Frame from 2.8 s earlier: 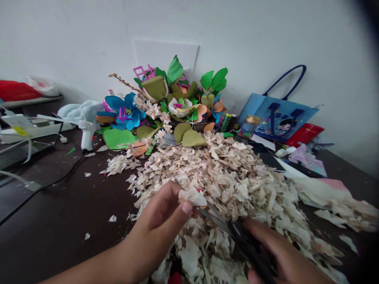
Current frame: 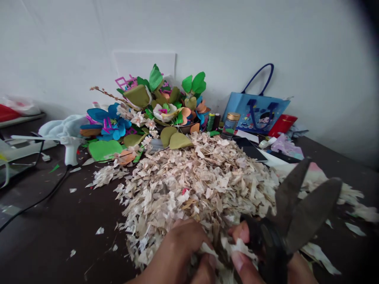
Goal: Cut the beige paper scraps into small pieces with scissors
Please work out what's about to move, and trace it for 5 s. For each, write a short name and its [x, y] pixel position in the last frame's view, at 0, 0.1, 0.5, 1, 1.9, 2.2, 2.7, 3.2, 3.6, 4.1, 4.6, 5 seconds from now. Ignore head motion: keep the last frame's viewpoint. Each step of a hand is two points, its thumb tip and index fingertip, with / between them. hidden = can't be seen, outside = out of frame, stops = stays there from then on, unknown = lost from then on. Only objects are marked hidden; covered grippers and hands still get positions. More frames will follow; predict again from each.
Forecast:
black-handled scissors: hidden hidden [237, 202] [216, 240] [213, 234] [216, 236] [216, 228] [222, 219] [218, 228] stops
beige paper scrap: [208, 251] [200, 241] [198, 235] [178, 220] [174, 216] [174, 218] [172, 212] [172, 208] [168, 209] [176, 207] stops
left hand: [204, 254]/[210, 266] [200, 246]/[204, 261] [201, 239]/[207, 248] [186, 225]/[188, 233] [184, 219]/[184, 230] [186, 223]/[185, 231] [185, 215]/[186, 222] [181, 206]/[178, 209] [180, 210]/[179, 209] [179, 211]/[172, 212] stops

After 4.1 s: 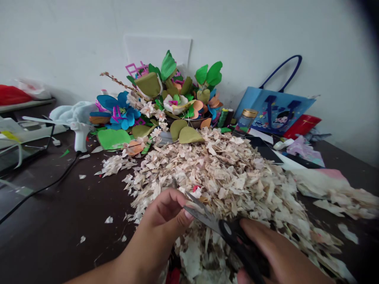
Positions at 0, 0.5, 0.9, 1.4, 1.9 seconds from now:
right hand: [246, 268]/[234, 240] [245, 265]/[243, 256] [243, 259]/[239, 253] [241, 260]/[240, 256] [241, 266]/[240, 258]

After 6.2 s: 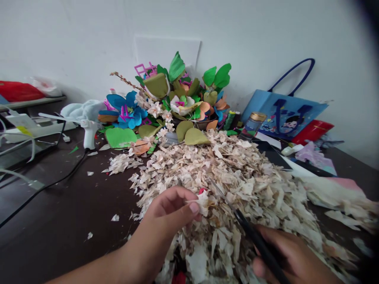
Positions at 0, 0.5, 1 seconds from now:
black-handled scissors: [243, 220] [239, 227] [235, 234]
left hand: [200, 203]/[197, 206] [202, 207]/[196, 209] [206, 218]/[199, 213]

